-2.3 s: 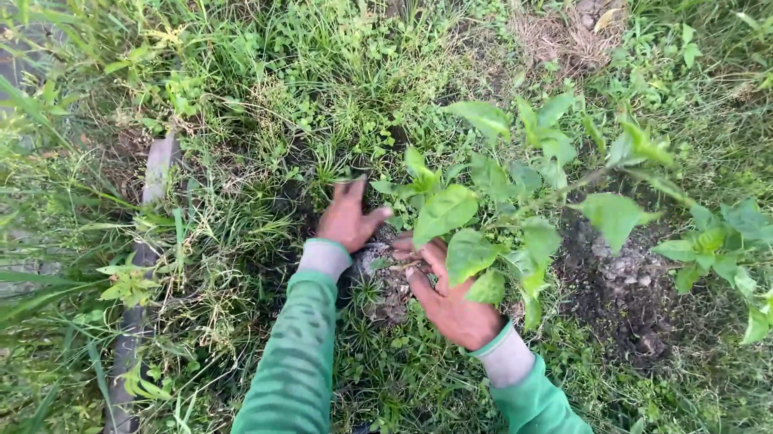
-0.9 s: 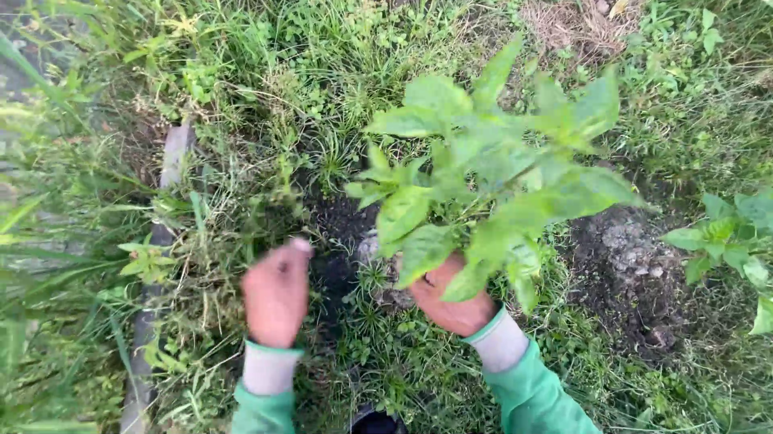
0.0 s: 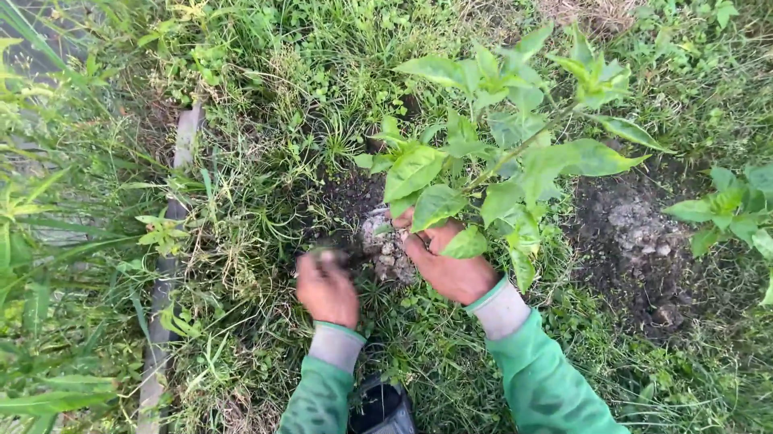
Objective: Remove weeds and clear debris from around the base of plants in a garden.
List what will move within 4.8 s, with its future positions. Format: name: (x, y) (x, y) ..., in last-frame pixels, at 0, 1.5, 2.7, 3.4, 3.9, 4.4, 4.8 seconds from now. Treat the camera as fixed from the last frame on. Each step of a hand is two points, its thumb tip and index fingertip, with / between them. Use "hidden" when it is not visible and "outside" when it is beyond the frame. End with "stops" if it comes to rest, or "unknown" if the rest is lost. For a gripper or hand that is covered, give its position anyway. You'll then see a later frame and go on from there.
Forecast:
tall broad-leaved pepper plant: (495, 157) (487, 156) (487, 173) (444, 191) (423, 199) stops
left hand: (324, 255)/(316, 251) (363, 294)/(350, 272) (344, 276)/(340, 248) (324, 250)/(305, 220) (409, 396)/(404, 367) (419, 342)/(393, 307) (421, 348)/(407, 321)
right hand: (407, 240)/(401, 222) (408, 242)/(396, 220) (402, 255)/(391, 239) (430, 280)/(407, 256) (422, 354)/(391, 329) (434, 290)/(431, 277) (450, 296)/(442, 282)

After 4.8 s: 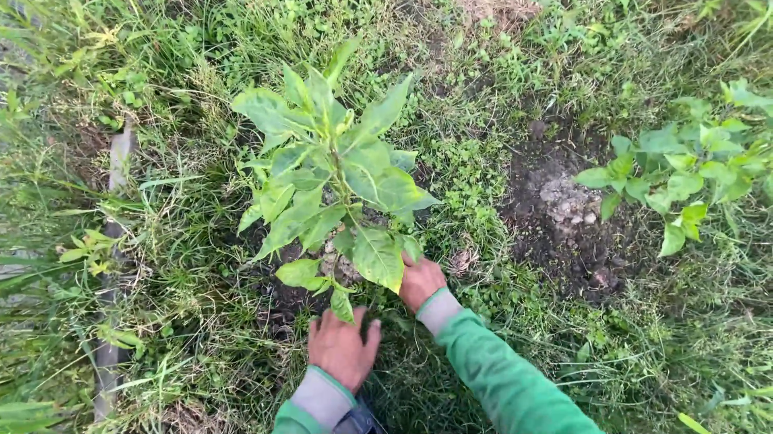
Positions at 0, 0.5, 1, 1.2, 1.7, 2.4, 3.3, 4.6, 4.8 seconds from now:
tall broad-leaved pepper plant: (332, 181) (332, 181) (332, 181) (332, 181) (332, 181) (332, 181) (249, 180) (246, 170) (253, 165)
left hand: (376, 330)/(362, 307) (382, 352)/(373, 318) (368, 361)/(358, 332) (343, 327)/(334, 307) (363, 347)/(368, 340) (389, 353)/(377, 319) (301, 253)/(324, 216) (299, 225)/(312, 213) (297, 225)/(311, 212)
right hand: (405, 279)/(395, 266) (366, 298)/(369, 274) (387, 312)/(375, 284) (381, 313)/(366, 296) (391, 314)/(363, 292) (400, 303)/(407, 281) (389, 253)/(405, 224) (420, 250)/(418, 244) (394, 259)/(402, 233)

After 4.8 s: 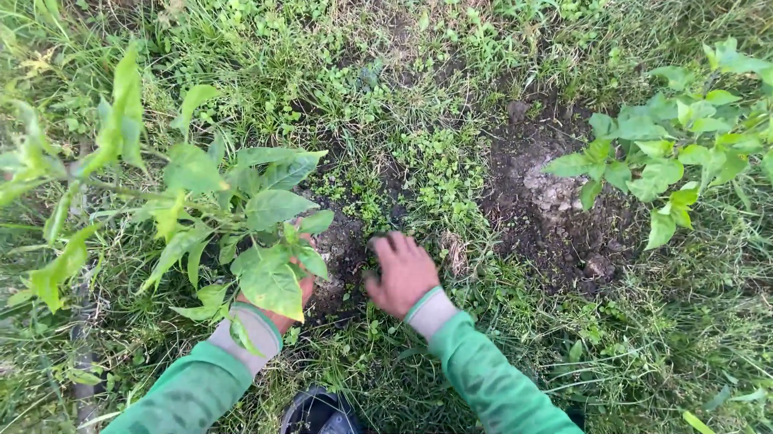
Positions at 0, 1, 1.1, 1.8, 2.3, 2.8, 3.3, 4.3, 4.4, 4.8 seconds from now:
tall broad-leaved pepper plant: (175, 205) (177, 211) (209, 200) (237, 211) (228, 212) (228, 212) (228, 212) (199, 215) (198, 213) (223, 207)
left hand: (267, 248)/(281, 232) (287, 273)/(295, 258) (296, 273)/(304, 257) (336, 312)/(343, 289) (350, 346)/(356, 333) (387, 370)/(382, 324) (392, 327)/(384, 311) (312, 354)/(312, 319) (332, 344)/(340, 310) (313, 366)/(321, 331)
right hand: (377, 275)/(384, 246) (395, 281)/(394, 275) (361, 306)/(375, 288) (397, 299)/(395, 287) (407, 328)/(409, 317) (401, 299)/(400, 285) (456, 278)/(456, 253) (303, 410)/(285, 373) (298, 412)/(279, 370) (406, 298)/(397, 285)

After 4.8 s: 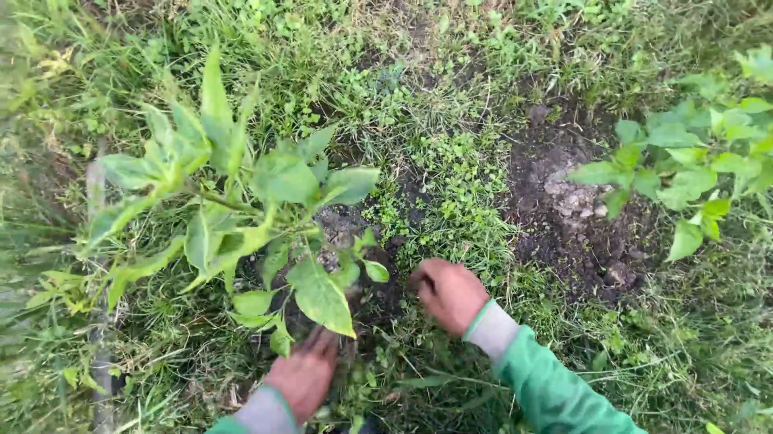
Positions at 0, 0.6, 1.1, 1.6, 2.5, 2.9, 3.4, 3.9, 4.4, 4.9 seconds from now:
tall broad-leaved pepper plant: (236, 211) (236, 211) (236, 211) (181, 231) (168, 234) (162, 244) (156, 240) (148, 247) (156, 231) (175, 239)
handful of small muddy weeds: hidden hidden hidden (390, 198) (352, 186) (340, 177) (330, 164) (317, 162) (301, 156) (358, 145)
left hand: (323, 362)/(331, 327) (317, 361)/(308, 346) (354, 351)/(328, 328) (301, 258)/(307, 234) (323, 261)/(318, 228) (326, 265)/(319, 231) (315, 257)/(315, 228) (314, 264)/(318, 234) (309, 317)/(317, 286) (295, 309)/(304, 287)
right hand: (417, 295)/(407, 282) (395, 371)/(386, 363) (420, 285)/(413, 269) (387, 202)/(387, 203) (353, 193)/(354, 181) (337, 188)/(336, 183) (329, 175)/(332, 172) (326, 167)/(324, 160) (300, 163)/(309, 163) (363, 154)/(358, 152)

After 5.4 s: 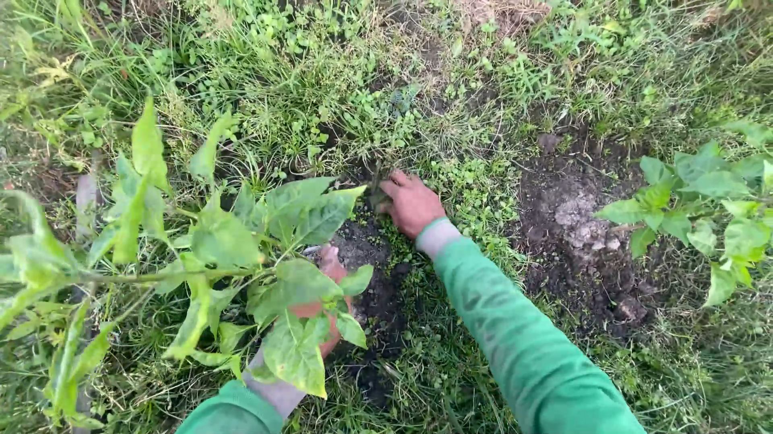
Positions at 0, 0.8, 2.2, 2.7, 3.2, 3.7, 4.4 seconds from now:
tall broad-leaved pepper plant: (193, 265) (186, 278) (231, 256) (248, 265) (240, 268) (217, 274) (234, 275)
handful of small muddy weeds: (380, 190) (382, 200) (423, 254) (391, 267) (388, 249) (380, 222) (392, 264)
left hand: (279, 346)/(294, 324) (239, 348)/(261, 328) (309, 313)/(333, 298) (296, 328)/(318, 299) (338, 339)/(350, 308) (338, 324)/(347, 299) (331, 321)/(348, 301)
right hand: (386, 207)/(386, 188) (386, 207)/(387, 200) (428, 274)/(419, 248) (391, 282)/(397, 266) (402, 261)/(381, 239) (394, 241)/(373, 228) (390, 277)/(385, 256)

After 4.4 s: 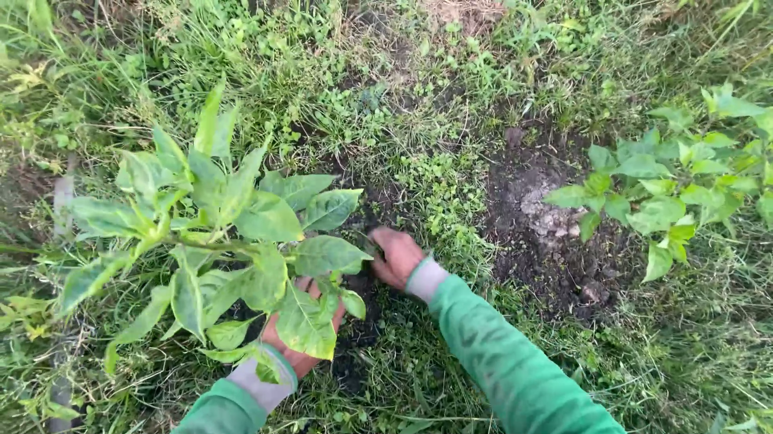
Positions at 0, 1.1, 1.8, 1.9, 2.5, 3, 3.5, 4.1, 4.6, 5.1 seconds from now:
tall broad-leaved pepper plant: (217, 241) (236, 230) stops
handful of small muddy weeds: (374, 247) (388, 271) hidden hidden hidden hidden hidden hidden hidden hidden
left hand: (316, 302)/(333, 284) (308, 342)/(319, 311) (63, 399)/(68, 380) (116, 354)/(116, 335) (168, 305)/(142, 287) (187, 291)/(166, 285) (181, 304)/(170, 287) (188, 309)/(172, 278) (330, 355)/(326, 317) (331, 369)/(320, 358)
right hand: (373, 259)/(368, 239) (397, 287)/(386, 275) (227, 402)/(220, 388) (239, 400)/(231, 385) (256, 399)/(247, 387) (302, 343)/(293, 346) (394, 282)/(383, 257) (369, 263)/(367, 228) (356, 293)/(356, 257) (354, 341)/(371, 323)

